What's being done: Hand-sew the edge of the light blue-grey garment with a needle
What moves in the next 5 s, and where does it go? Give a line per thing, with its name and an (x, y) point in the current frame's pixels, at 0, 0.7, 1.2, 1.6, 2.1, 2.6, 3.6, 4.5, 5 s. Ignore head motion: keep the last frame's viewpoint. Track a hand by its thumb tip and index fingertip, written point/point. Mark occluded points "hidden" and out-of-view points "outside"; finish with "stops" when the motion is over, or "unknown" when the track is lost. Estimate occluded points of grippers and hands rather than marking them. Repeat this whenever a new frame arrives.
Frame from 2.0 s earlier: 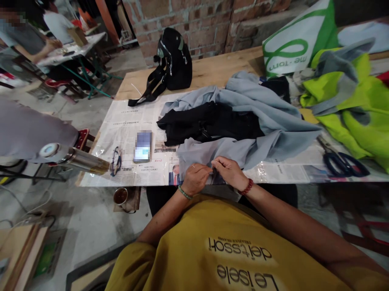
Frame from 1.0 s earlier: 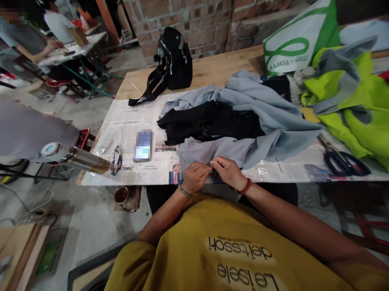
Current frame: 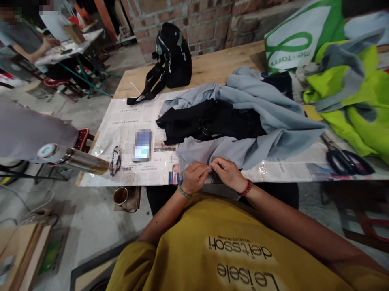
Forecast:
left hand: (207, 170)/(211, 169) (207, 170)/(211, 168) (206, 167)/(210, 165) (203, 165)/(206, 161) (204, 165)/(208, 163) (203, 164)/(207, 162) (204, 164)/(206, 161) (205, 165)/(207, 162) (208, 165)/(209, 166)
right hand: (211, 164)/(213, 170) (211, 163)/(214, 169) (218, 165)/(215, 159) (208, 170)/(204, 167) (211, 168)/(205, 166) (210, 168)/(207, 166) (215, 169)/(215, 172) (210, 166)/(206, 167) (213, 162)/(209, 162)

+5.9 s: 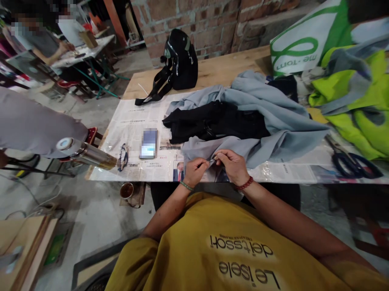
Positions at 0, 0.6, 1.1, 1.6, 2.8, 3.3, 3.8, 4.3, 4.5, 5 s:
light blue-grey garment: (266, 139) (270, 142) (280, 145) (289, 149) (301, 140) (305, 136) (294, 140) (284, 150) stops
sewing needle with thread: (214, 158) (215, 161) (219, 163) (221, 166) (258, 134) (256, 123) (255, 147) (321, 183) (238, 205) (219, 184)
left hand: (208, 162)/(209, 166) (209, 164)/(211, 169) (212, 166)/(211, 173) (215, 168)/(215, 173) (216, 170)/(217, 172) (215, 170)/(216, 171) (214, 195)/(213, 178) (206, 184)/(210, 182) (208, 179)/(210, 178) (210, 183)/(213, 180)
right hand: (217, 154)/(214, 154) (219, 157)/(215, 157) (220, 162)/(215, 162) (223, 167)/(220, 163) (264, 130)/(256, 131) (255, 129)/(251, 128) (257, 145)/(254, 147) (328, 186)/(317, 181) (246, 206)/(237, 202) (220, 188)/(219, 192)

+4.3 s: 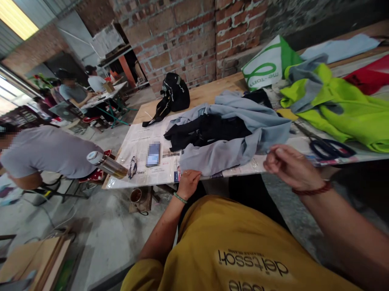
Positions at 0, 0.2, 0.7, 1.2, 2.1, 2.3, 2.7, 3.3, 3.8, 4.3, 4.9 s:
sewing needle with thread: (269, 152) (225, 185) (209, 173) (207, 173) (211, 163) (204, 170) (206, 171) (207, 172) (209, 167) (214, 152) (210, 148)
right hand: (272, 152)/(268, 152) (229, 184)/(225, 185) (210, 176)/(210, 180) (209, 175)/(212, 182) (213, 163)/(212, 164) (204, 170)/(205, 173) (207, 171)/(205, 174) (208, 173)/(206, 176) (208, 166)/(211, 170) (212, 152)/(213, 155) (214, 152)/(209, 151)

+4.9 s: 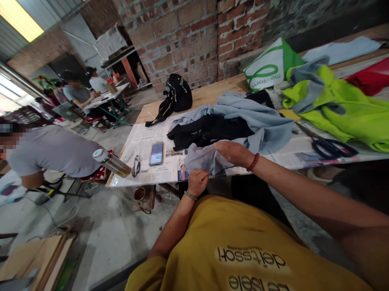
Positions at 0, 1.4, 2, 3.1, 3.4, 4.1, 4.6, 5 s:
sewing needle with thread: (214, 146) (215, 171) (213, 171) (207, 169) (211, 162) (205, 169) stops
right hand: (218, 151)/(213, 150) (220, 172)/(214, 174) (219, 173)/(214, 174) (208, 169)/(211, 174) (212, 165)/(210, 166) (211, 175)/(205, 171) (210, 173)/(205, 173) (210, 175)/(207, 175)

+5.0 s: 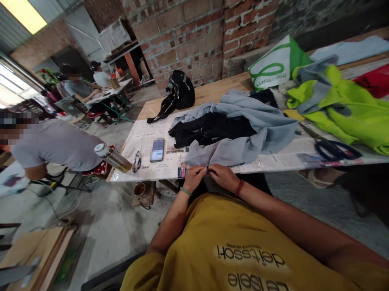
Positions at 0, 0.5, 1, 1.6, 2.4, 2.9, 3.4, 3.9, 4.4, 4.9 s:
sewing needle with thread: (208, 168) (207, 167) (208, 168) (209, 165) (211, 156) (219, 147) (217, 166) (210, 179) (208, 175) (207, 173)
right hand: (211, 172)/(207, 173) (209, 170)/(205, 170) (209, 169)/(207, 170) (211, 164)/(212, 168) (212, 154)/(212, 156) (223, 154)/(218, 153) (220, 165)/(217, 165) (211, 182)/(209, 185) (211, 179)/(208, 181) (209, 177)/(209, 182)

